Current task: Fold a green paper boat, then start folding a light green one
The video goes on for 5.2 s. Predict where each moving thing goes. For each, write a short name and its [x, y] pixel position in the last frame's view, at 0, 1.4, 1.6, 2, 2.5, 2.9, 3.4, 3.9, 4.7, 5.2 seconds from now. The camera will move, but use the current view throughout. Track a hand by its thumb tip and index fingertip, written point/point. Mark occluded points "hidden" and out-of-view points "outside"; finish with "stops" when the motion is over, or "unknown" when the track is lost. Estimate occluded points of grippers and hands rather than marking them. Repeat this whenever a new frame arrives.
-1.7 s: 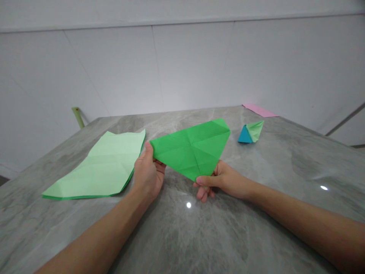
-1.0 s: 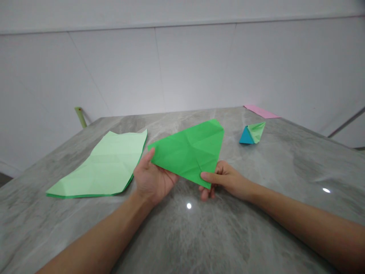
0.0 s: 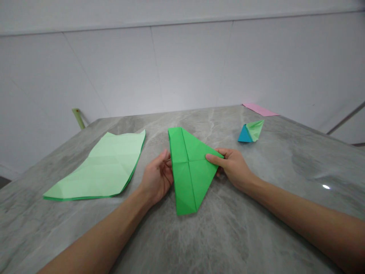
green folded origami paper: [191, 167] [195, 203] [196, 201] [207, 172] [202, 161] [205, 193] [206, 197] [207, 197] [201, 199] [201, 199]
left hand: [173, 152]/[183, 153] [202, 190]/[200, 183] [203, 193]/[202, 187] [202, 193]/[200, 192] [176, 159]/[173, 149] [201, 204]/[210, 195] [202, 209]/[213, 197] [201, 205]/[213, 195] [191, 179]/[195, 170] [188, 171]/[193, 161]
right hand: [205, 156]/[209, 163] [201, 183]/[200, 181] [200, 175]/[206, 179] [209, 154]/[215, 158] [209, 153]/[221, 157] [206, 170]/[207, 159] [204, 171]/[201, 142] [214, 153]/[212, 136] [200, 176]/[196, 167] [201, 176]/[195, 168]

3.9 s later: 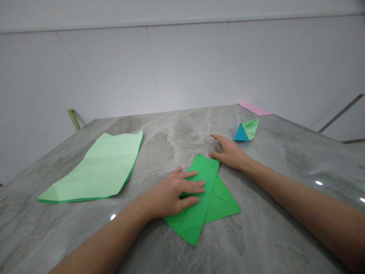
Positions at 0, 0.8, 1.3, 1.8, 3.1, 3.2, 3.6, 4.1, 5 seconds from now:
left hand: [199, 203]/[210, 193] [188, 178]/[192, 169] [186, 171]/[190, 160] [190, 188]/[192, 193] [188, 240]/[183, 246] [187, 244]/[182, 250] [203, 214]/[208, 223] [195, 191]/[196, 196] [196, 192]/[195, 197]
right hand: [211, 152]/[209, 135] [198, 175]/[193, 166] [198, 175]/[193, 167] [198, 176]/[192, 166] [198, 176]/[192, 167] [198, 176]/[192, 168] [198, 176]/[192, 167] [196, 188]/[190, 166] [211, 185]/[198, 155]

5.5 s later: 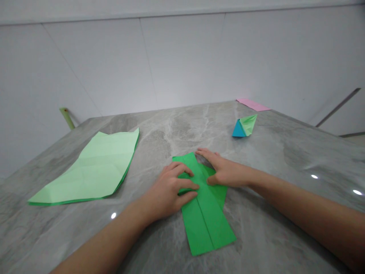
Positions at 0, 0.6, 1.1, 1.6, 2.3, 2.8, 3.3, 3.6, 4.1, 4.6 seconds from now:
left hand: [196, 195]/[199, 192] [201, 221]/[213, 204] [200, 220]/[213, 204] [200, 219]/[213, 204] [201, 220]/[214, 204] [201, 220]/[214, 204] [200, 219]/[214, 204] [200, 219]/[215, 204] [200, 219]/[215, 204] [201, 217]/[208, 192]
right hand: [210, 182]/[196, 153] [207, 182]/[198, 151] [200, 184]/[195, 151] [196, 185]/[195, 152] [204, 183]/[197, 150] [212, 180]/[202, 149] [217, 180]/[204, 149] [221, 179]/[206, 149] [234, 173]/[214, 148] [207, 170]/[214, 164]

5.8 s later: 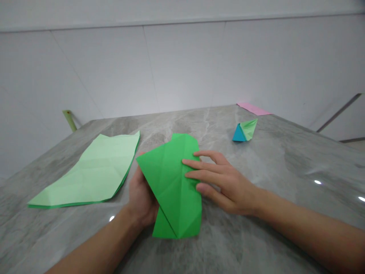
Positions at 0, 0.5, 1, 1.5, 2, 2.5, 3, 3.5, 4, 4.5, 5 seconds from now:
green folded origami paper: [175, 183] [201, 199] [210, 205] [208, 208] [199, 205] [193, 210] [193, 209] [194, 210] stops
left hand: [151, 153]/[181, 164] [176, 159]/[186, 160] [195, 200]/[200, 182] [198, 209]/[198, 175] [197, 221]/[194, 176] [195, 223]/[195, 179] [195, 225]/[197, 180] [196, 227]/[197, 181] [197, 230]/[201, 184] [197, 230]/[203, 187] [198, 231]/[205, 189]
right hand: [200, 188]/[188, 180] [199, 165]/[201, 152] [203, 167]/[202, 168] [198, 164]/[198, 173] [202, 195]/[198, 192] [202, 202]/[196, 198] [203, 197]/[199, 187] [205, 182]/[200, 168] [205, 176]/[198, 165] [201, 165]/[201, 168] [202, 165]/[202, 168]

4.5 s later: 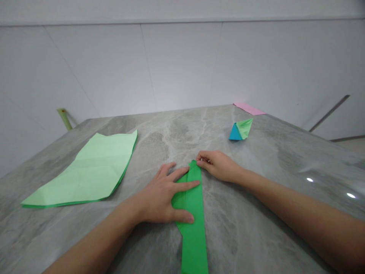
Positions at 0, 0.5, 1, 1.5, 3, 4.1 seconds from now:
left hand: [194, 226]/[200, 184] [194, 226]/[202, 186] [194, 225]/[202, 189] [194, 224]/[203, 189] [191, 193]/[188, 169] [195, 205]/[189, 168]
right hand: [198, 163]/[198, 166] [199, 163]/[199, 166] [199, 162]/[199, 166] [202, 174]/[194, 157] [199, 188]/[189, 157] [198, 200]/[181, 165]

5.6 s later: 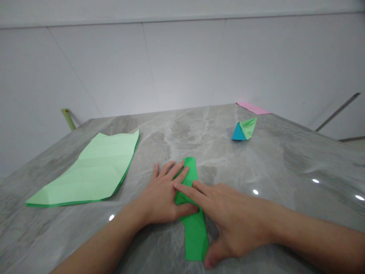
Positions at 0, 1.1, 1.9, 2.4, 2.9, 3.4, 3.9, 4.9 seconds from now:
green folded origami paper: [192, 205] [189, 197] [188, 169] [188, 162] [190, 163] [189, 172] [192, 173] [207, 165]
left hand: [197, 211]/[189, 169] [189, 191]/[189, 170] [191, 190]/[190, 162] [187, 179]/[186, 155] [179, 171]/[180, 178] [182, 173]/[185, 176] [175, 170]/[175, 171] [180, 171]/[186, 156]
right hand: [205, 266]/[176, 186] [196, 166]/[192, 155] [192, 167]/[188, 163] [189, 174]/[180, 159] [192, 168]/[189, 163] [190, 174]/[188, 177] [200, 166]/[198, 173] [205, 159]/[217, 150]

